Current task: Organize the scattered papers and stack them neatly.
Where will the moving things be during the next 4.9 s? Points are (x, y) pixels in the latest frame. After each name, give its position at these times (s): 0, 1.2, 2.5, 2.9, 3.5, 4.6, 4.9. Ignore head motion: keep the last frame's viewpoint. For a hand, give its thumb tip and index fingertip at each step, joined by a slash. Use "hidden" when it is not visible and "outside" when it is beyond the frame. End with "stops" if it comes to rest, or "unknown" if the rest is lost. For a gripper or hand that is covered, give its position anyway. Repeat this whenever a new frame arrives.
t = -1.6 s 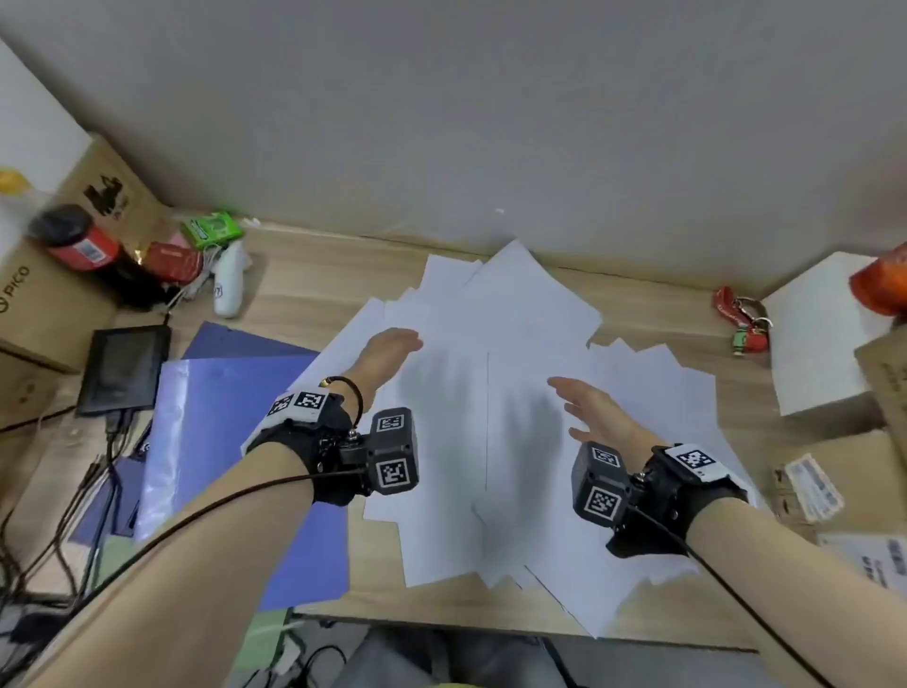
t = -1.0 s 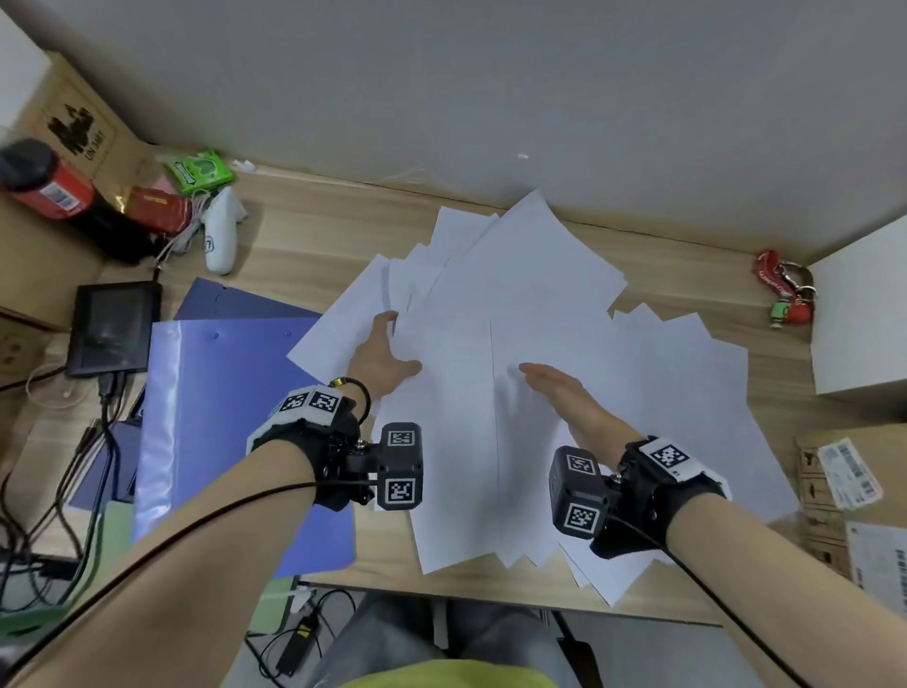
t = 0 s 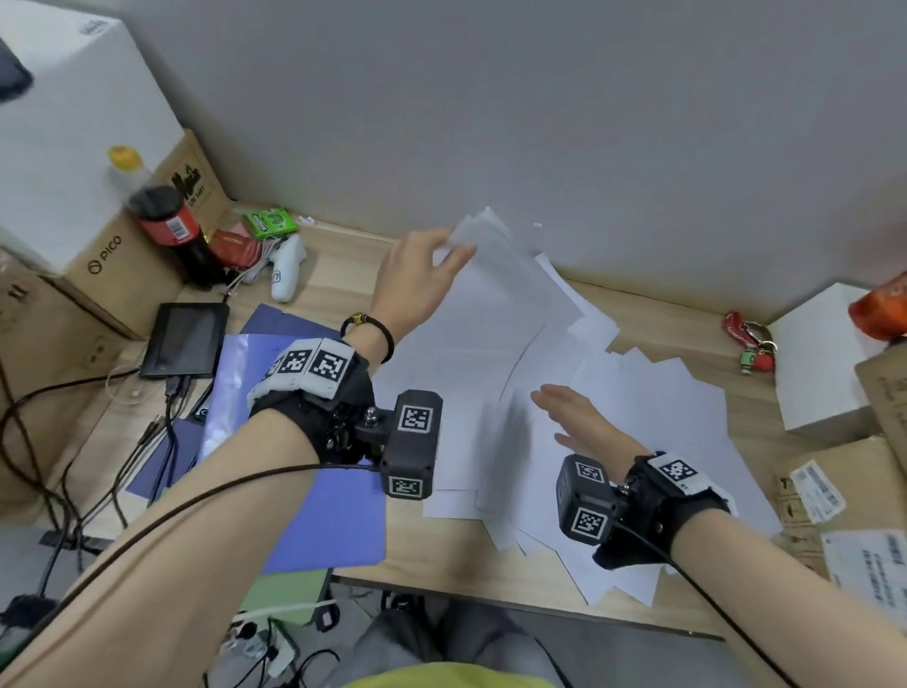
stack of white paper sheets: (475, 333) (542, 272) (514, 420) (512, 425) (522, 423) (522, 421) (514, 419)
left hand: (471, 238)/(466, 254) (462, 281)/(461, 270) (387, 377)/(364, 353) (399, 363)/(371, 344) (438, 306)/(440, 313) (418, 429)/(420, 410) (449, 447)/(458, 429)
right hand: (533, 392)/(539, 387) (555, 336)/(560, 312) (556, 426)/(550, 425) (552, 427)/(550, 427) (558, 422)/(573, 423) (578, 464)/(566, 457) (562, 430)/(546, 444)

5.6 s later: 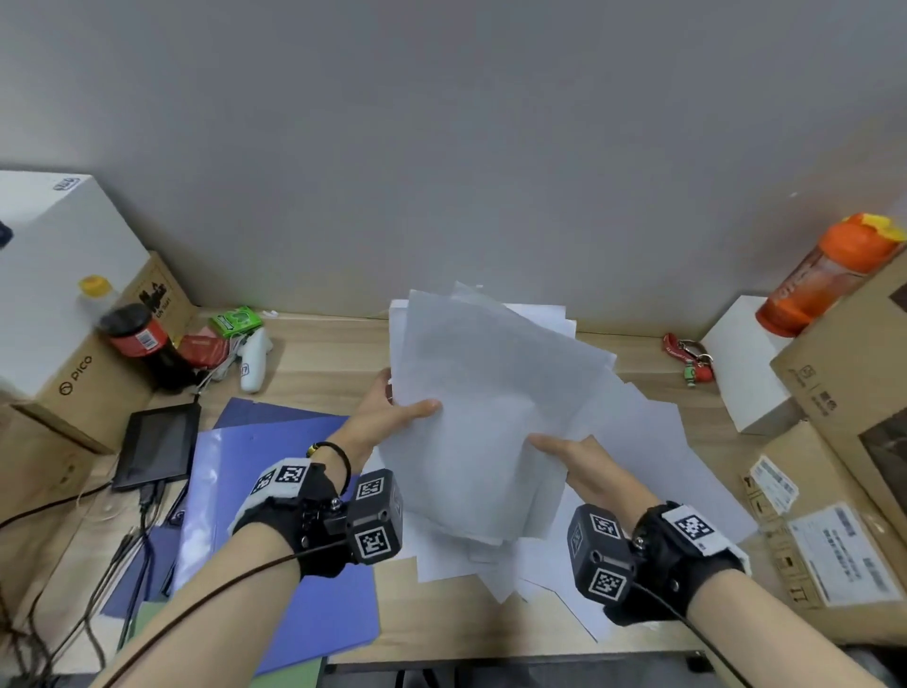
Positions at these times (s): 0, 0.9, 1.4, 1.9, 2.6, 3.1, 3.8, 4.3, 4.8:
stack of white paper sheets: (485, 418) (479, 395) (485, 387) (487, 411) (444, 464) (464, 486) (503, 474) (512, 473) (528, 484)
left hand: (440, 400)/(412, 369) (422, 391)/(421, 371) (439, 379)/(436, 362) (373, 505)/(337, 453) (357, 557)/(325, 469) (376, 473)/(374, 445) (419, 469)/(387, 438) (431, 425)/(426, 447) (472, 373)/(462, 385)
right hand: (526, 439)/(524, 417) (543, 427)/(539, 390) (539, 416)/(531, 388) (531, 442)/(521, 437) (483, 469)/(483, 466) (515, 483)/(505, 469) (548, 474)/(543, 470) (544, 476)/(544, 473) (563, 488)/(580, 487)

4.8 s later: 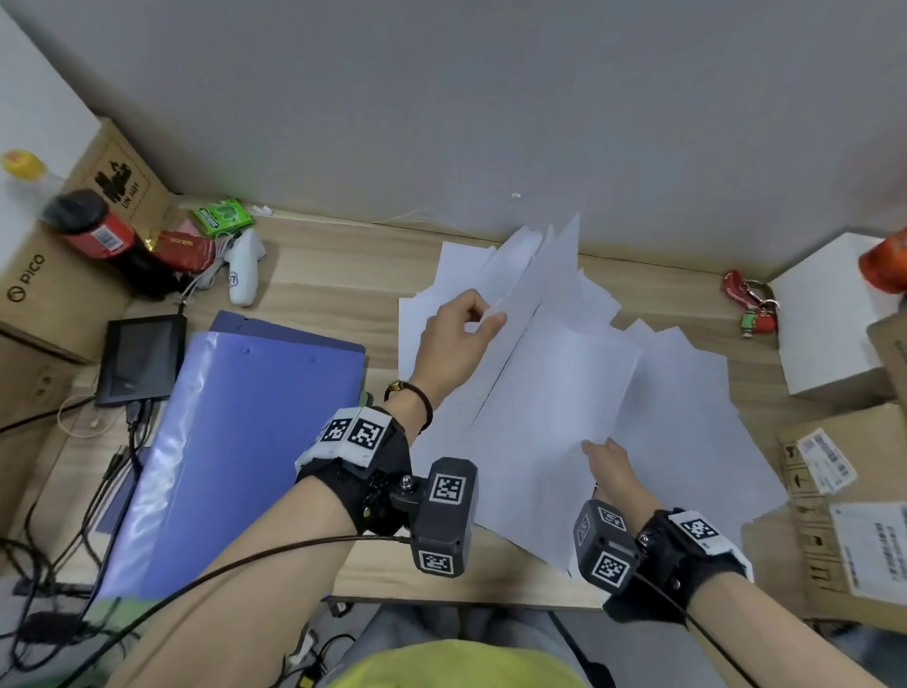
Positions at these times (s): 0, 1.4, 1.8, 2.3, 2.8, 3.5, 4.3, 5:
stack of white paper sheets: (546, 433) (514, 465) (496, 420) (513, 401) (538, 290) (524, 332) (527, 331) (561, 413)
left hand: (500, 315)/(486, 329) (391, 390)/(386, 370) (419, 457)/(427, 429) (460, 373)/(441, 348) (483, 272)/(471, 265) (473, 338)/(463, 316) (469, 339)/(460, 309) (449, 364)/(423, 335)
right hand: (586, 444)/(603, 440) (576, 451)/(571, 442) (539, 453)/(533, 462) (569, 426)/(580, 411) (595, 356)/(595, 326) (550, 365)/(561, 349) (551, 359)/(559, 350) (593, 413)/(609, 421)

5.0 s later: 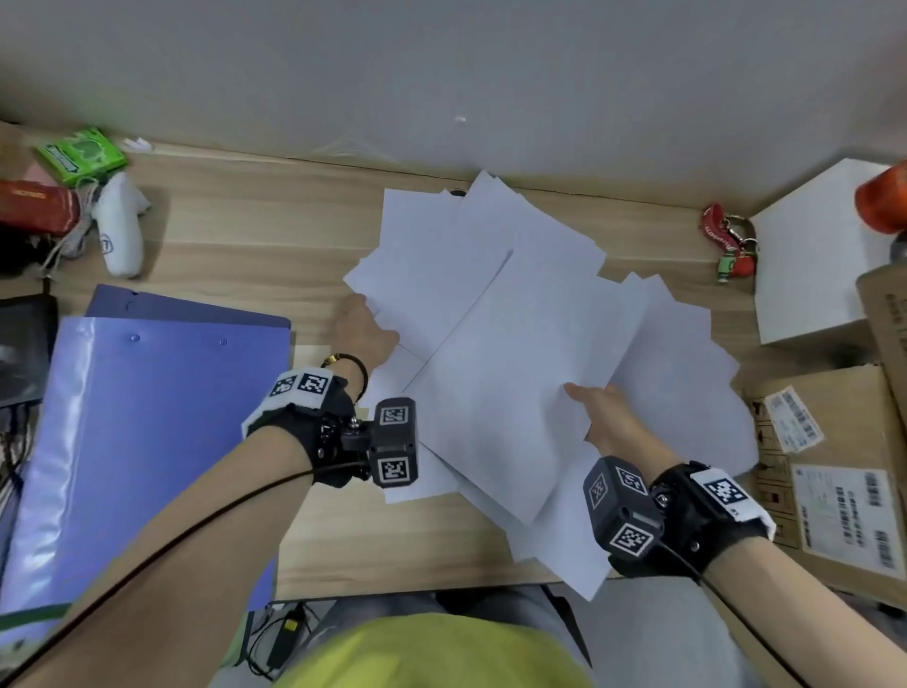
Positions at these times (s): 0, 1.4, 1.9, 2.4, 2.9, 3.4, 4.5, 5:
stack of white paper sheets: (522, 380) (538, 392) (547, 410) (414, 387) (421, 453) (427, 408) (442, 404) (433, 395)
left hand: (395, 333)/(363, 298) (447, 255)/(439, 286) (502, 123)/(516, 153) (175, 251)/(200, 254) (320, 428)/(310, 407) (320, 359)/(315, 351) (370, 405)/(351, 395) (321, 401)/(331, 340)
right hand: (556, 383)/(573, 385) (568, 404)/(578, 406) (590, 428)/(593, 415) (543, 432)/(539, 440) (515, 450)/(516, 456) (536, 391)/(544, 398) (515, 403)/(524, 404) (528, 379)/(546, 383)

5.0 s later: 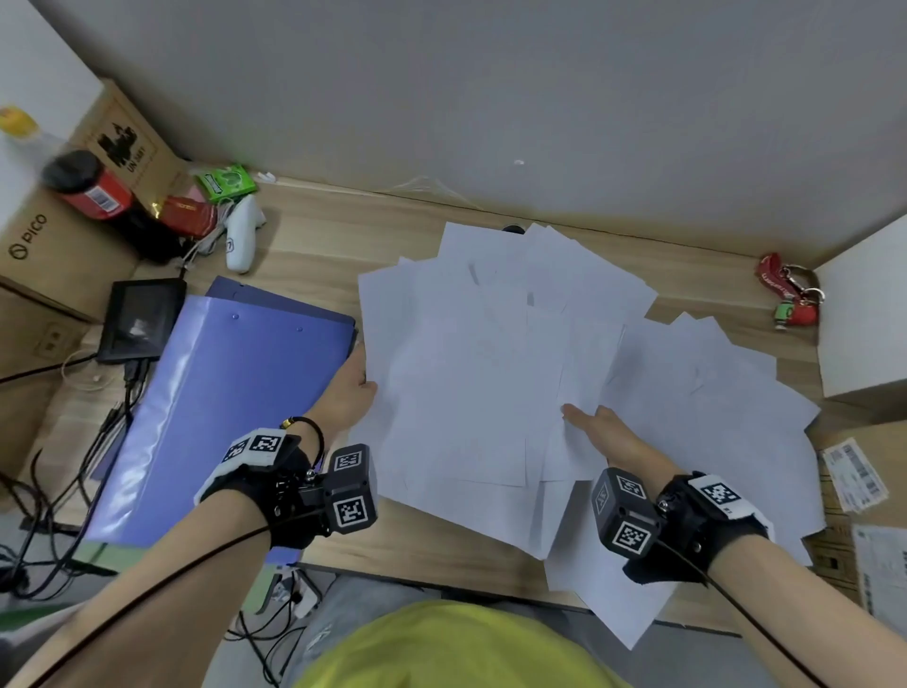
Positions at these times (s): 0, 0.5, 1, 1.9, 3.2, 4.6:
stack of white paper sheets: (468, 397) (485, 415) (510, 431) (507, 439) (506, 431) (509, 280)
left hand: (368, 387)/(385, 336) (432, 373)/(422, 365) (458, 369)/(434, 346) (468, 366)/(442, 345) (447, 353)/(441, 326) (453, 288)/(444, 274)
right hand: (559, 393)/(580, 406) (560, 403)/(558, 421) (572, 414)/(574, 420) (573, 432)/(561, 430) (609, 395)/(584, 406) (563, 343)/(558, 303)

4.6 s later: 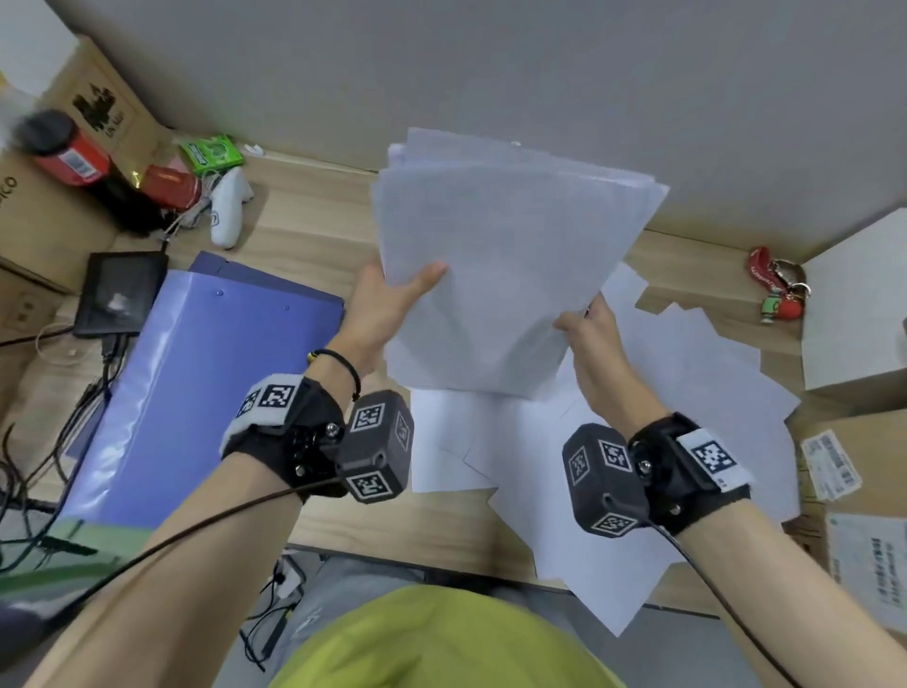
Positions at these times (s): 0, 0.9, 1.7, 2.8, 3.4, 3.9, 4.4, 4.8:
stack of white paper sheets: (503, 262) (447, 394) (383, 383) (296, 337) stops
bunch of loose white sheets: (496, 433) (496, 433) (496, 433) (496, 433) (496, 433) (541, 314) (557, 242) (421, 114)
left hand: (447, 266)/(438, 253) (402, 379)/(400, 354) (296, 345)/(315, 353) (444, 347)/(415, 316) (452, 341)/(419, 315) (495, 276)/(484, 290) (546, 221)/(519, 266) (374, 66)/(391, 62)
right hand: (555, 327)/(552, 287) (497, 389)/(490, 389) (453, 412)/(446, 401) (578, 415)/(572, 393) (544, 383)/(542, 354) (557, 388)/(553, 363) (568, 392)/(566, 377) (527, 349)/(523, 346)

